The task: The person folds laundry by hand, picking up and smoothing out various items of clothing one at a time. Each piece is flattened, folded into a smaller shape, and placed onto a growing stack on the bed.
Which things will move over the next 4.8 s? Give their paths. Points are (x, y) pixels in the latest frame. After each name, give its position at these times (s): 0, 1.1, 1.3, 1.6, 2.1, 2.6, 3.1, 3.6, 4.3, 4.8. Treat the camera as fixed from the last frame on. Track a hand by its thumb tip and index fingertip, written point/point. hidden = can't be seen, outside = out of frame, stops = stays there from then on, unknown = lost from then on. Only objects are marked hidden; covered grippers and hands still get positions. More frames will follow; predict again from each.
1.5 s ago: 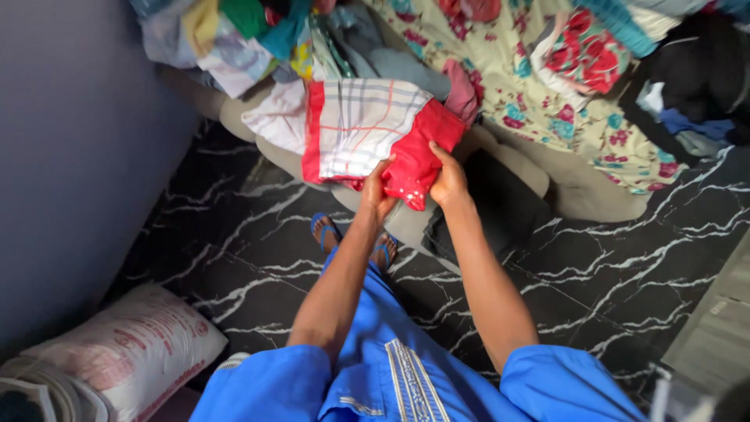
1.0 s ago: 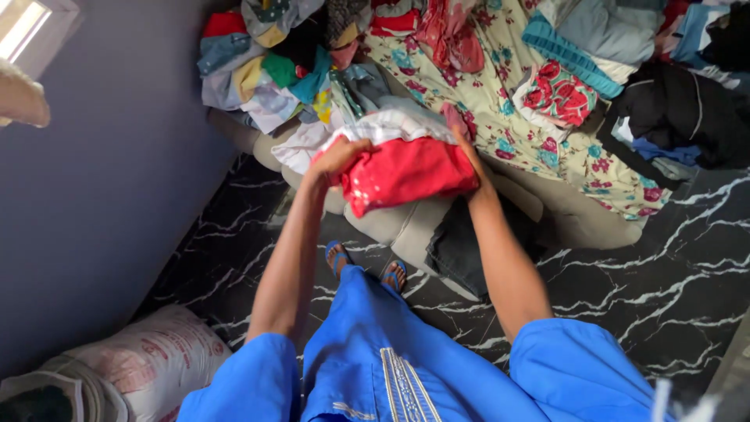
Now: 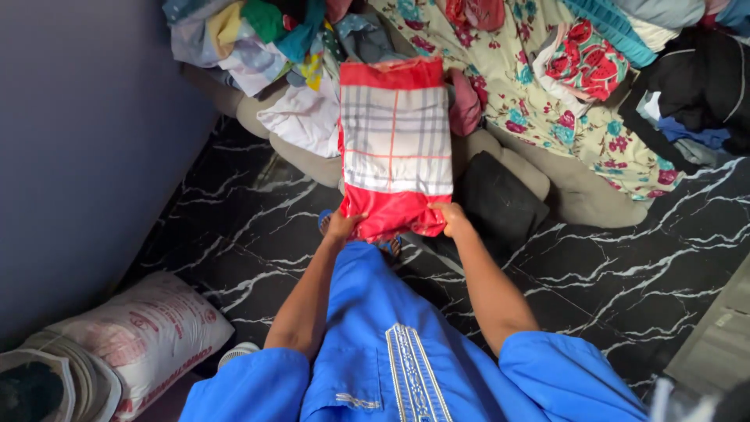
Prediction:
red and white plaid cloth: (395, 147) (393, 15) (403, 17) (417, 42) (461, 140) (522, 413) outside outside outside outside
left hand: (367, 214)/(362, 208) (356, 123)/(359, 132) (379, 133)/(381, 144) (358, 131)/(378, 153) (364, 90)/(365, 80) (393, 104)/(396, 93) (382, 77)/(392, 84) (458, 59)/(473, 42) (559, 123)/(560, 121) (592, 138)/(605, 139)
right hand: (428, 204)/(427, 204) (433, 93)/(449, 84) (432, 101)/(438, 99) (425, 110)/(424, 108) (468, 156)/(465, 140) (462, 135)/(483, 80) (480, 109)/(489, 74) (529, 150)/(541, 114) (623, 212)/(610, 198) (568, 240)/(566, 227)

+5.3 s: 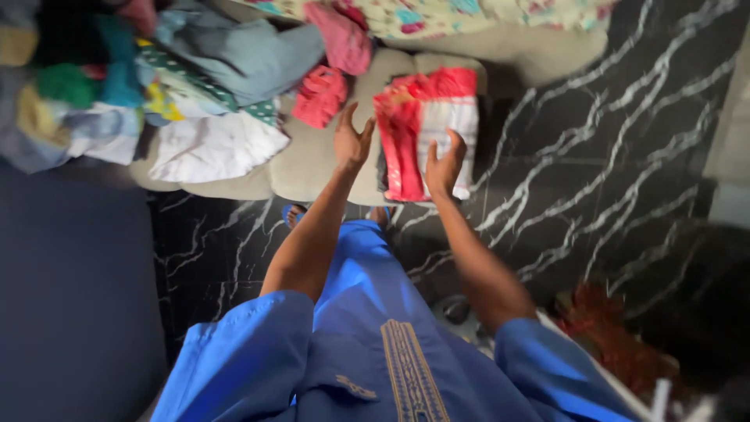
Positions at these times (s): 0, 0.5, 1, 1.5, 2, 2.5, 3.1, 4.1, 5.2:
pink lace underwear: (320, 96) (346, 80) (245, 130) (212, 179) (215, 238) (164, 296) (237, 250) (239, 225) (201, 218)
left hand: (374, 119)/(353, 104) (317, 115)/(302, 97) (247, 141)/(256, 130) (137, 170)/(141, 152) (82, 198)/(140, 179) (153, 227)/(189, 179) (134, 261)/(169, 233) outside/(56, 234) outside/(3, 266)
right hand: (437, 141)/(455, 129) (358, 65)/(366, 57) (276, 153)/(258, 118) (293, 143)/(274, 137) (195, 235)/(152, 202) (164, 384)/(132, 350) (202, 123)/(202, 118) (275, 119)/(293, 82) (339, 65)/(340, 51)

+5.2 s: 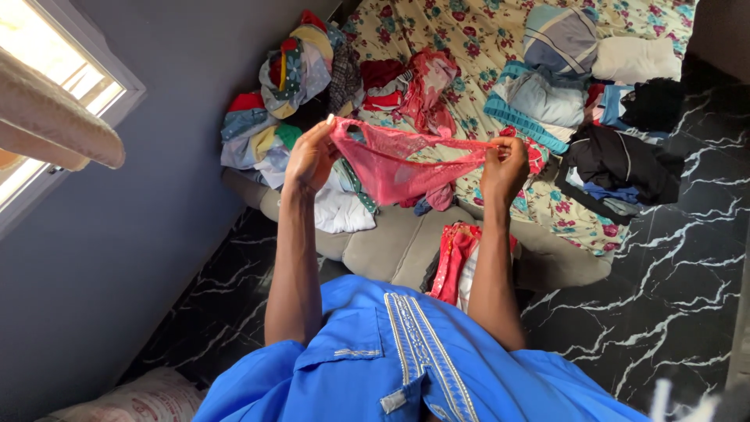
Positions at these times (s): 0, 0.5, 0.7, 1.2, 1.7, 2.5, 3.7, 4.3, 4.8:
pink lace underwear: (404, 164) (406, 172) (400, 170) (404, 172) (401, 167) (410, 175) (387, 168) (382, 166) (414, 153)
left hand: (329, 118)/(344, 125) (337, 123)/(338, 116) (339, 121)/(339, 111) (349, 145)/(344, 118) (334, 137)/(345, 135) (327, 161)/(333, 148) (393, 138)/(395, 136) (376, 142)/(381, 118) (364, 178)/(373, 164)
right hand: (492, 147)/(496, 142) (481, 148)/(480, 141) (471, 153)/(473, 145) (480, 153)/(476, 149) (479, 150)/(473, 145) (495, 159)/(489, 150) (418, 155)/(424, 132) (395, 151)/(392, 143) (464, 133)/(460, 128)

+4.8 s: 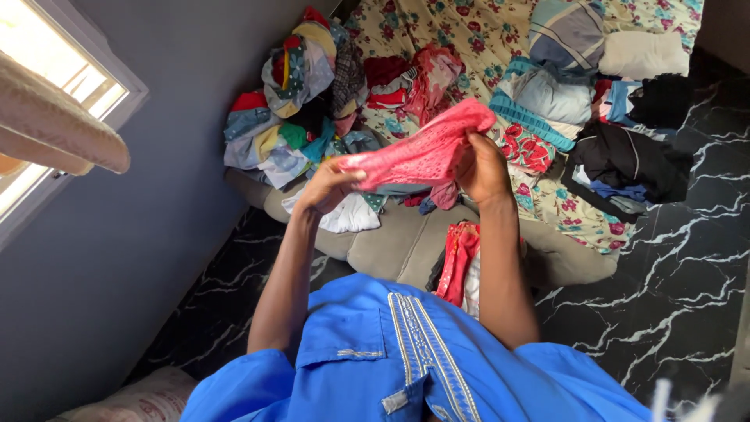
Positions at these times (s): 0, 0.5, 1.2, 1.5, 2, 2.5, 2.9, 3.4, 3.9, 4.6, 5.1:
pink lace underwear: (418, 152) (438, 147) (416, 158) (425, 160) (486, 198) (534, 227) (555, 233) (634, 282) outside outside (691, 117)
left hand: (368, 179)/(377, 164) (376, 144)/(429, 161) (402, 152)/(411, 147) (390, 160)/(396, 157) (459, 183)/(469, 188) (494, 204)/(506, 214) (520, 226)/(524, 229) (593, 261)/(595, 268) (716, 242)/(706, 239) (720, 142)/(709, 152) (674, 121)/(666, 129)
right hand: (469, 132)/(465, 127) (457, 151)/(438, 144) (435, 158)/(416, 148) (438, 169)/(441, 152) (508, 222)/(507, 212) (528, 237)/(520, 232) (549, 239)/(539, 228) (634, 287)/(624, 272) (721, 260)/(716, 252) outside/(748, 152) (667, 129)/(662, 130)

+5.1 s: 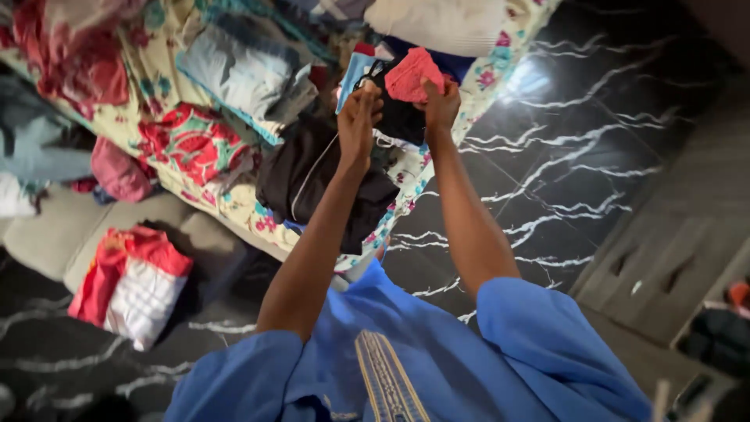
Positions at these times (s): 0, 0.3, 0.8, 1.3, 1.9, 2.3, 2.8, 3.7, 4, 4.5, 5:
pink lace underwear: (412, 76) (375, 79) (342, 98) stops
left hand: (366, 88)/(377, 94) (325, 99)/(338, 103) (214, 206)/(229, 188) outside outside outside outside outside outside outside outside
right hand: (427, 79)/(433, 76) (384, 91)/(397, 86) (261, 154)/(269, 143) (8, 416)/outside outside outside outside outside outside outside outside

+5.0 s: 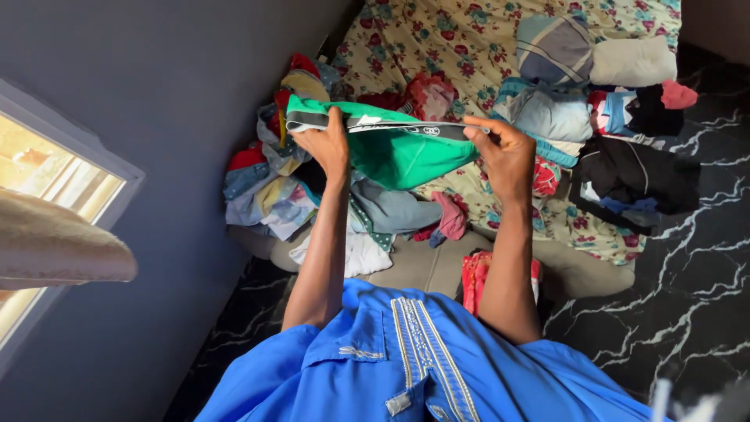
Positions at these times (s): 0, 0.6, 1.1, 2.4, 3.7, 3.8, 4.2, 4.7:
green boxer briefs: (393, 143) (489, 151) (491, 166) (431, 140) (401, 165) (400, 174) (395, 174) (418, 183)
left hand: (331, 107)/(317, 110) (403, 207)/(407, 186) (457, 162)/(435, 112) (441, 121)/(435, 124) (371, 142)/(358, 116) (374, 148)/(363, 115) (365, 127)/(373, 116) (414, 147)/(421, 129)
right hand: (468, 131)/(469, 119) (527, 73)/(522, 70) (518, 102)/(510, 99) (441, 137)/(435, 149) (430, 154)/(423, 135) (434, 157)/(426, 147) (442, 156)/(434, 143) (446, 187)/(449, 164)

